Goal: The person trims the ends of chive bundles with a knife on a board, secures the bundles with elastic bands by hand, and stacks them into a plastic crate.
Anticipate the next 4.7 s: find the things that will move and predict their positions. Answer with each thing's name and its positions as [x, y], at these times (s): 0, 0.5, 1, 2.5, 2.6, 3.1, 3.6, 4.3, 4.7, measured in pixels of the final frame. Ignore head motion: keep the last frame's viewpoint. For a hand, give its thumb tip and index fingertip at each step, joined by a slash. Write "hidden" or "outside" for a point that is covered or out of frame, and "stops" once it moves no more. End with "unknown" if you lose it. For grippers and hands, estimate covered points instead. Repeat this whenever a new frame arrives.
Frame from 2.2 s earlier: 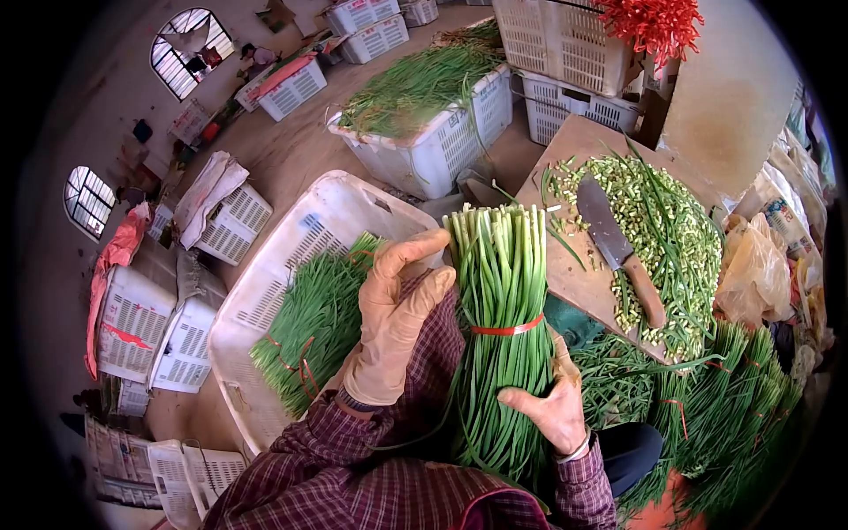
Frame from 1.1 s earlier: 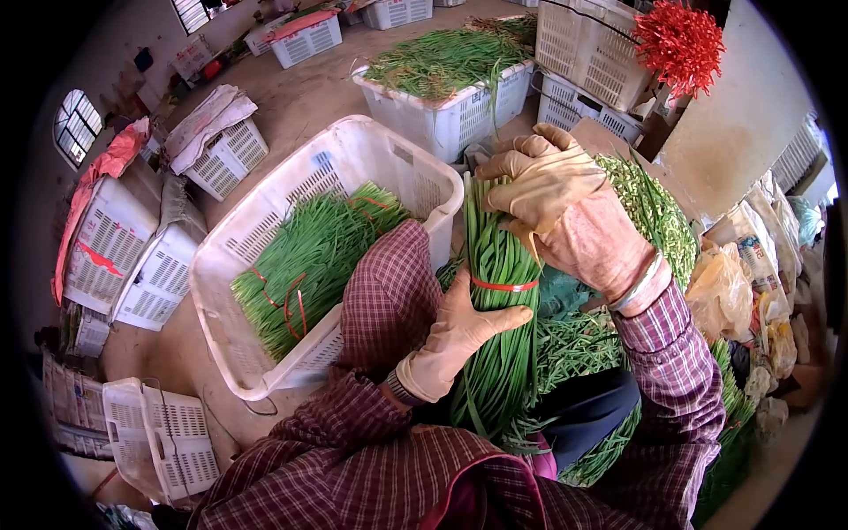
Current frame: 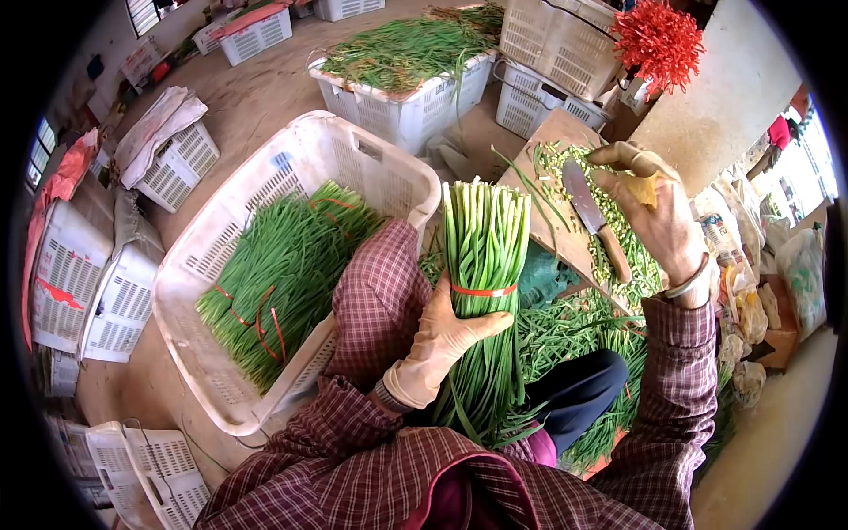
chive bundle with red band: [484, 311] [496, 319] [496, 319] [516, 334] [519, 336] [494, 318] [511, 330] [515, 330] [519, 333]
left hand: [507, 319]/[480, 265] [521, 329]/[490, 271] [522, 328]/[492, 273] [546, 353]/[512, 271] [546, 354]/[514, 273] [520, 328]/[498, 275] [542, 343]/[506, 273] [541, 344]/[508, 277] [542, 349]/[515, 291]
right hand: [598, 177]/[601, 170] [525, 234]/[532, 216] [636, 123]/[632, 112] [523, 258]/[511, 243] [523, 232]/[513, 217] [701, 142]/[698, 137] [531, 262]/[531, 248] [524, 250]/[514, 233] [540, 180]/[544, 167]

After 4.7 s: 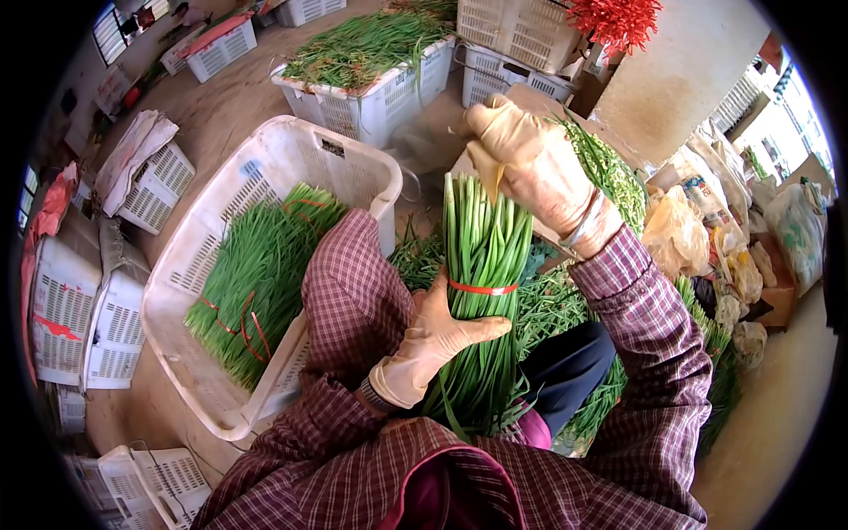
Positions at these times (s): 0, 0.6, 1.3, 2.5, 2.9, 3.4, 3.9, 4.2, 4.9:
chive bundle with red band: [482, 309] [484, 310] [467, 299] [447, 251] [410, 91] [195, 124] [144, 199] [220, 235] hidden
left hand: [507, 323]/[476, 267] [513, 326]/[475, 259] [490, 310]/[467, 259] [457, 296]/[366, 197] [248, 295]/[231, 250] [188, 237]/[171, 196] [123, 181]/[133, 162] [231, 224]/[231, 186] [366, 220]/[356, 199]
right hand: [474, 146]/[475, 132] [471, 250]/[498, 233] [567, 208]/[568, 194] [439, 320]/[504, 228] [422, 130]/[447, 34] [219, 131]/[179, 91] [157, 195]/[126, 143] [398, 194]/[403, 141] [589, 382]/[595, 378]

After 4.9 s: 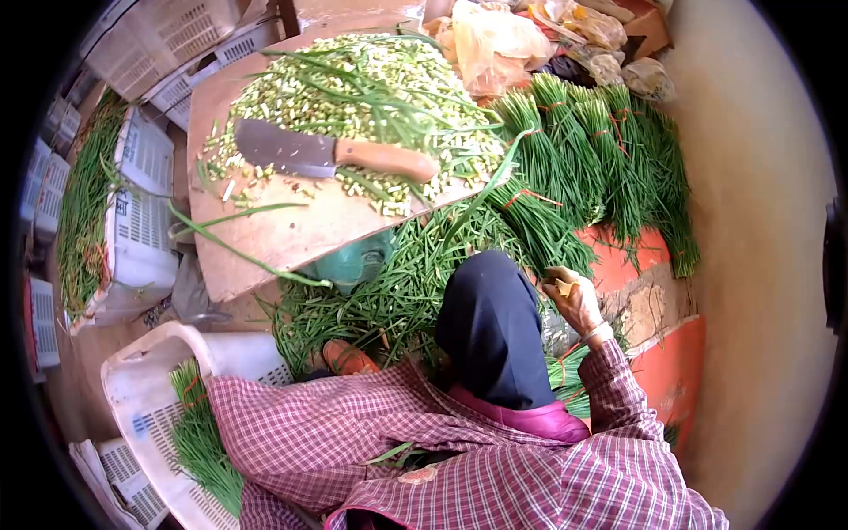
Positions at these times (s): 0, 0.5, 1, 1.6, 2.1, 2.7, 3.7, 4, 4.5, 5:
chive bundle with red band: [537, 228] [530, 207] [528, 210] [572, 266] [554, 326] [554, 326] hidden hidden hidden hidden
chive bundle with red band: [610, 159] [610, 159] [610, 159] [610, 159] [610, 159] [607, 160] [522, 244] stops
thick chive bundle with red band: [567, 142] [567, 142] [567, 142] [567, 142] [567, 142] [567, 142] [567, 142] [565, 139] [629, 147] [698, 10]
left hand: [224, 377]/[200, 368] [227, 373]/[199, 364] [230, 370]/[200, 361] [243, 345]/[211, 335] [250, 333]/[216, 324] [249, 337]/[214, 330] [236, 346]/[202, 342] [232, 350]/[199, 346] [268, 229]/[221, 186] unknown
right hand: [546, 285]/[548, 273] [532, 194]/[539, 179] [523, 215]/[528, 181] [588, 257]/[575, 224] [604, 195]/[618, 174] [609, 181]/[620, 177] [558, 141]/[585, 122] [564, 141]/[575, 136] [645, 194]/[652, 175] [629, 208]/[713, 67]

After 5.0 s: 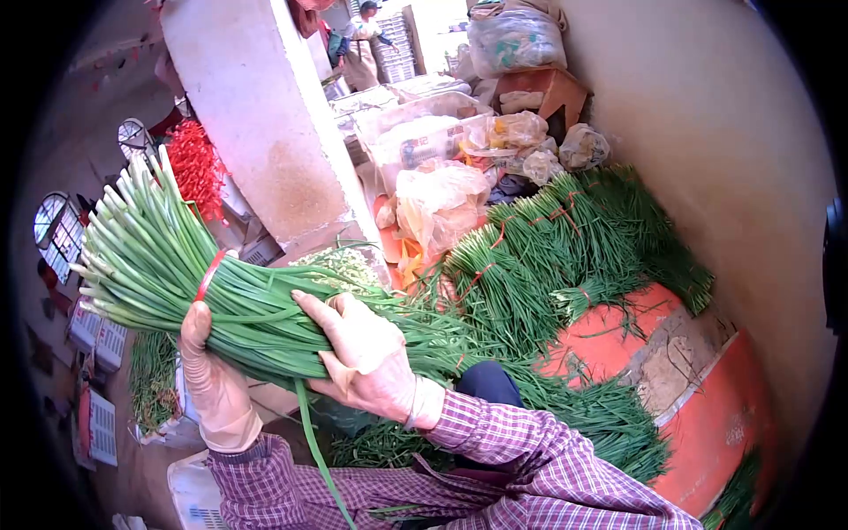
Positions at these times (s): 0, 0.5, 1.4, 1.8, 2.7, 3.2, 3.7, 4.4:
thick chive bundle with red band: [252, 307] [181, 385] [239, 409] stops
knife with wooden handle: [301, 346] [301, 345] [308, 323] [322, 343] [315, 366] [310, 358] [297, 350] [317, 361]
left hand: [185, 304]/[217, 257] [194, 386]/[171, 326] [268, 375]/[231, 332] [295, 386]/[249, 333] [291, 389]/[256, 344] [291, 382]/[264, 346] stops
right hand: [318, 366]/[304, 288] [316, 348]/[315, 333] [307, 354]/[320, 349] [324, 376]/[325, 365] [322, 385]/[326, 379] [317, 376]/[322, 365] [303, 368]/[311, 368] [328, 370]/[328, 362]

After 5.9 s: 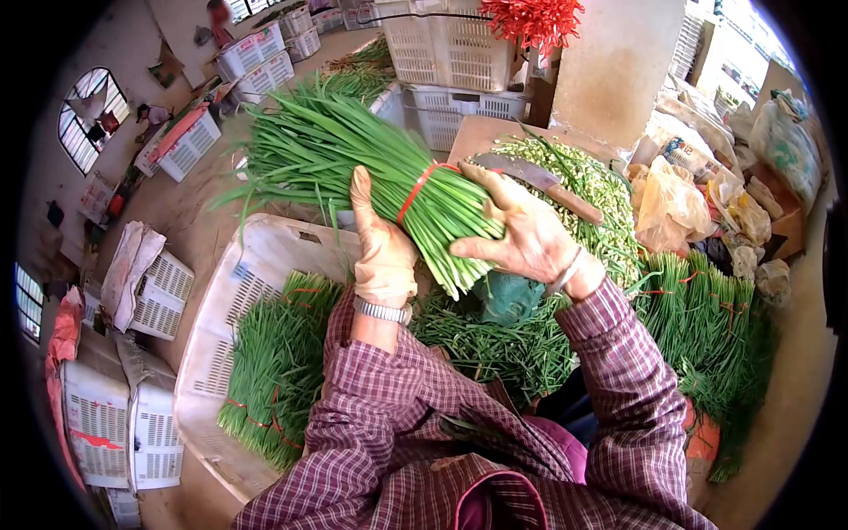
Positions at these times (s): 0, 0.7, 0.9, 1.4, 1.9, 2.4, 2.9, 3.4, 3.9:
thick chive bundle with red band: [374, 170] [327, 187] [335, 188] [331, 192] [340, 193] [351, 195] [352, 197] [354, 187] [426, 186]
left hand: [354, 169]/[391, 152] [293, 187]/[342, 161] [310, 188]/[357, 165] [302, 192]/[349, 165] unknown
right hand: [455, 256]/[471, 169] [479, 295]/[469, 278] [464, 249]/[469, 233] [457, 239]/[459, 243] [439, 248]/[435, 252] [466, 225]/[469, 222] [481, 248]/[474, 253] [485, 264]/[482, 271] [595, 322]/[601, 305]

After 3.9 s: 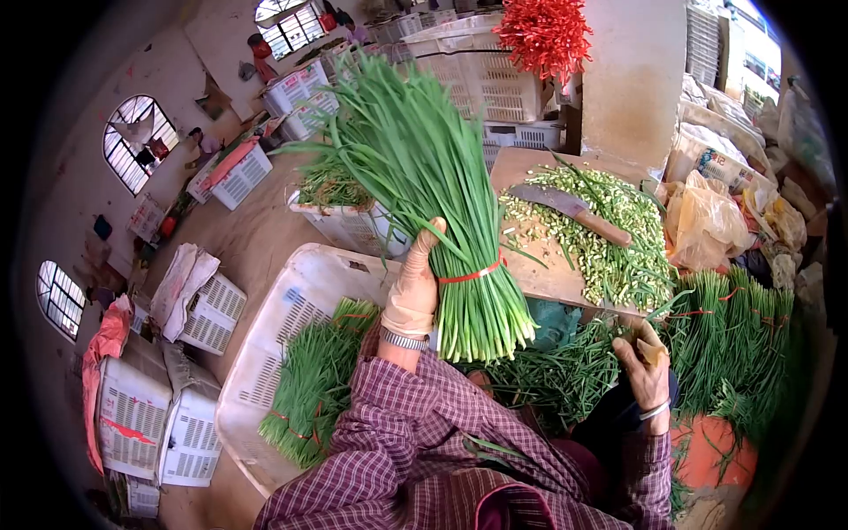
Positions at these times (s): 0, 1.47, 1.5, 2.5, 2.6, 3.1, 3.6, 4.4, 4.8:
thick chive bundle with red band: [448, 219] [554, 303] [549, 303] [474, 337] [473, 336] [484, 341] [486, 342] [505, 350] [505, 348]
left hand: [436, 224]/[453, 209] [541, 317]/[553, 301] [539, 316]/[550, 299] [467, 358]/[469, 317] [468, 361]/[467, 320] [501, 364]/[490, 318] [501, 365]/[495, 323] [508, 383]/[498, 335] [510, 380]/[503, 333]
right hand: [616, 341]/[625, 325] [549, 335]/[533, 312] [540, 336]/[529, 313] [583, 284]/[579, 278] [633, 266]/[628, 257] [479, 311]/[521, 286] [504, 293]/[495, 312] [559, 259]/[561, 252] [540, 264]/[551, 252]

